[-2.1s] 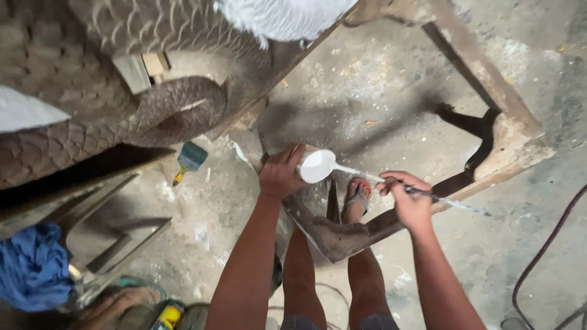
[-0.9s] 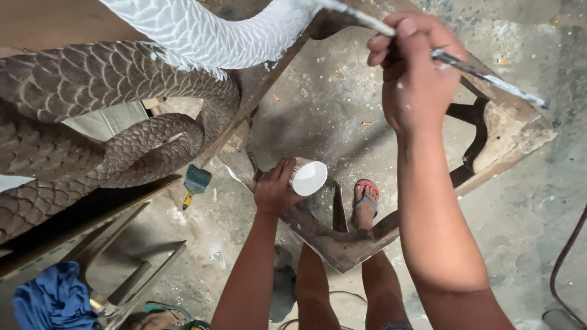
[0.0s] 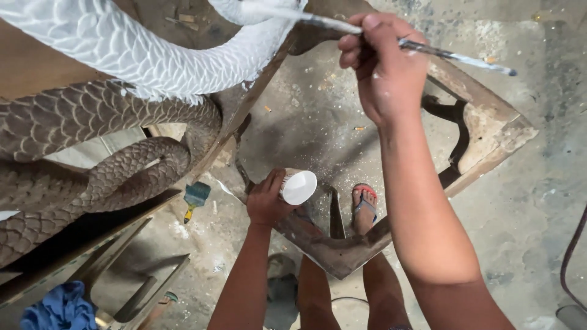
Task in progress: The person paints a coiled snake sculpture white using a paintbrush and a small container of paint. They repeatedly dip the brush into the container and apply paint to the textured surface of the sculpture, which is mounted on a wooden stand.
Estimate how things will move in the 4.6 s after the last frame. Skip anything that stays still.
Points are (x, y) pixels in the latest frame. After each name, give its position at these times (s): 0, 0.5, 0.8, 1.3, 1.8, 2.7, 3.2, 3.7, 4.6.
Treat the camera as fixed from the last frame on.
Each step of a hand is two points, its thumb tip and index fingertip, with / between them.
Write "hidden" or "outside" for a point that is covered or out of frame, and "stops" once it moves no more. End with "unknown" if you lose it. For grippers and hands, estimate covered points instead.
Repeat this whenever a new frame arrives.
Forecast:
long thin paintbrush: (381, 39) (400, 23) (395, 22) (407, 57) (374, 103) (348, 114) (379, 97) (435, 2) (412, 48)
right hand: (367, 20)/(354, 23) (362, 3)/(344, 10) (359, 5)/(345, 12) (358, 31)/(349, 28) (334, 71)/(326, 64) (321, 84)/(313, 78) (336, 64)/(327, 59) outside/(346, 1) (382, 30)/(375, 27)

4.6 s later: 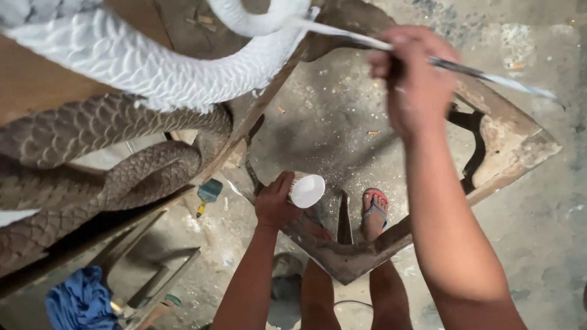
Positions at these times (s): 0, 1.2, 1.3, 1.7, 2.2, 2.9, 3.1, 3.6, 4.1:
long thin paintbrush: (424, 60) (371, 219) (359, 216) (378, 206) (391, 197) (320, 138) (312, 134) (309, 134) (318, 138)
paper cup of white paint: (305, 190) (310, 189) (310, 189) (312, 188) stops
left hand: (306, 198)/(293, 175) (311, 200)/(294, 172) (311, 201)/(294, 172) (313, 201)/(295, 172) (314, 201)/(295, 173) (321, 205)/(299, 171) (317, 201)/(299, 172) stops
right hand: (394, 40)/(386, 37) (337, 206)/(333, 204) (332, 203)/(329, 201) (344, 196)/(338, 195) (370, 182)/(366, 167) (314, 137)/(306, 121) (311, 133)/(293, 120) (303, 139)/(292, 118) (309, 145)/(303, 117)

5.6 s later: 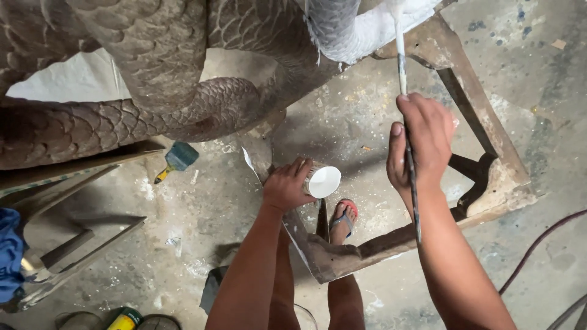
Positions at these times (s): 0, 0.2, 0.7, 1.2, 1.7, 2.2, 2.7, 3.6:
long thin paintbrush: (406, 124) (409, 120) (395, 116) (397, 120) (397, 116) (389, 121) (416, 120) (419, 123)
right hand: (397, 127)/(398, 100) (400, 124)/(402, 98) (386, 121)/(386, 99) (389, 124)/(389, 101) (386, 127)/(390, 100) (379, 127)/(378, 102) (406, 124)/(409, 96) (412, 130)/(417, 101)

